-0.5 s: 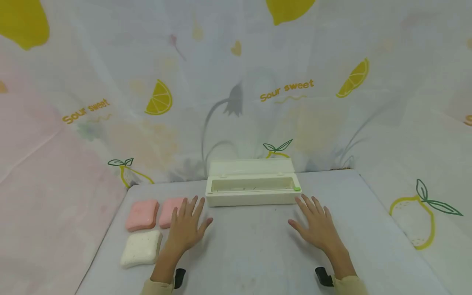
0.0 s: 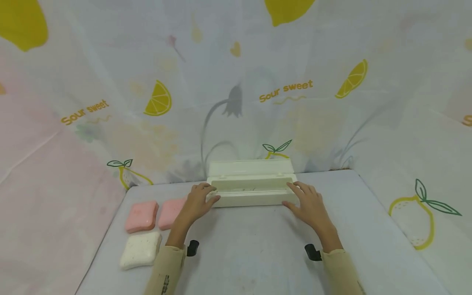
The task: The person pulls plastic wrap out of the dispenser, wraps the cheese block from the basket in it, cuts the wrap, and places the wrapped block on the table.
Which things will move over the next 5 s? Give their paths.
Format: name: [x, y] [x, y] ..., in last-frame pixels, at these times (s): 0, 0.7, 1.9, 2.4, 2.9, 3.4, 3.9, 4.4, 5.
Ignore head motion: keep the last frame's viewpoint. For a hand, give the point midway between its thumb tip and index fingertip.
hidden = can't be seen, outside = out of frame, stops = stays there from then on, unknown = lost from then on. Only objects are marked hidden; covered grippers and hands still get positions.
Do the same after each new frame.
clear plastic wrap sheet: hidden [252, 192] [251, 186] [251, 184] [250, 178] [250, 176] [252, 173] [253, 169] [253, 165]
left hand: [214, 194] [225, 194] [220, 186] [219, 179] [216, 171] [215, 168] [212, 161] [209, 154] [201, 143]
right hand: [282, 194] [272, 192] [273, 186] [275, 181] [276, 172] [277, 166] [281, 160] [287, 152] [293, 139]

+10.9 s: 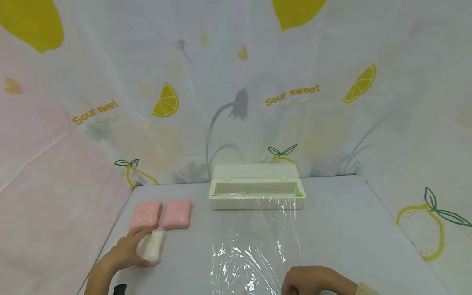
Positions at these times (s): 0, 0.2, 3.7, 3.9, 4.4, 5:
white cheese block: [147, 247] [147, 247] [254, 259] stops
left hand: [147, 249] [144, 251] [248, 259] [237, 275] outside outside

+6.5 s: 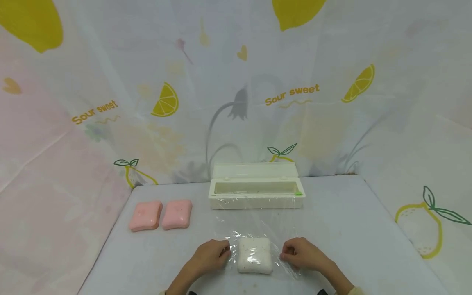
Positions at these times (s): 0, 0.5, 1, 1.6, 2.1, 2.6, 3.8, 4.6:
white cheese block: [254, 255] [254, 255] [255, 255] [257, 241] [256, 222] [258, 216] stops
clear plastic wrap sheet: [256, 237] [256, 237] [256, 237] [258, 228] [256, 218] [258, 213] stops
left hand: [226, 257] [233, 246] [241, 261] [242, 241] [245, 218] [244, 208] [244, 208] [260, 199]
right hand: [278, 260] [279, 251] [266, 268] [268, 242] [264, 218] [264, 208] [287, 192] [290, 192]

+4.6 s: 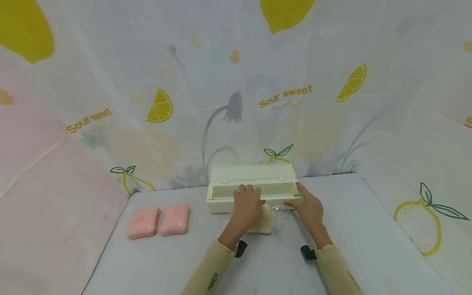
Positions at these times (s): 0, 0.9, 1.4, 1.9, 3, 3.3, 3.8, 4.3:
green sliding cutter: [296, 195] [296, 195] [285, 196] hidden hidden hidden [210, 199] [210, 199]
left hand: [258, 201] [295, 195] [282, 195] unknown
right hand: [288, 193] [292, 193] [288, 194] [287, 194] [282, 200] [283, 202] [282, 210] [285, 220]

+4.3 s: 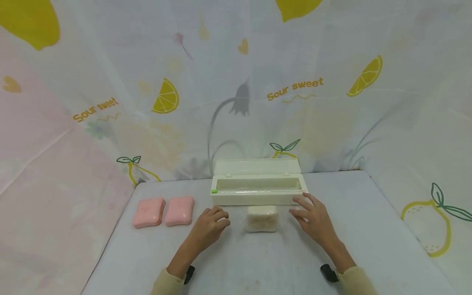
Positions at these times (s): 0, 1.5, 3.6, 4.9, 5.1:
white cheese block: [262, 219] [261, 223] [253, 258] [255, 254] [255, 255]
clear plastic wrap sheet: [262, 219] [261, 224] [252, 264] [255, 257] [255, 257]
left hand: [224, 226] [237, 226] [253, 230] [252, 281] [254, 285]
right hand: [289, 215] [275, 222] [251, 290] [248, 293] [247, 294]

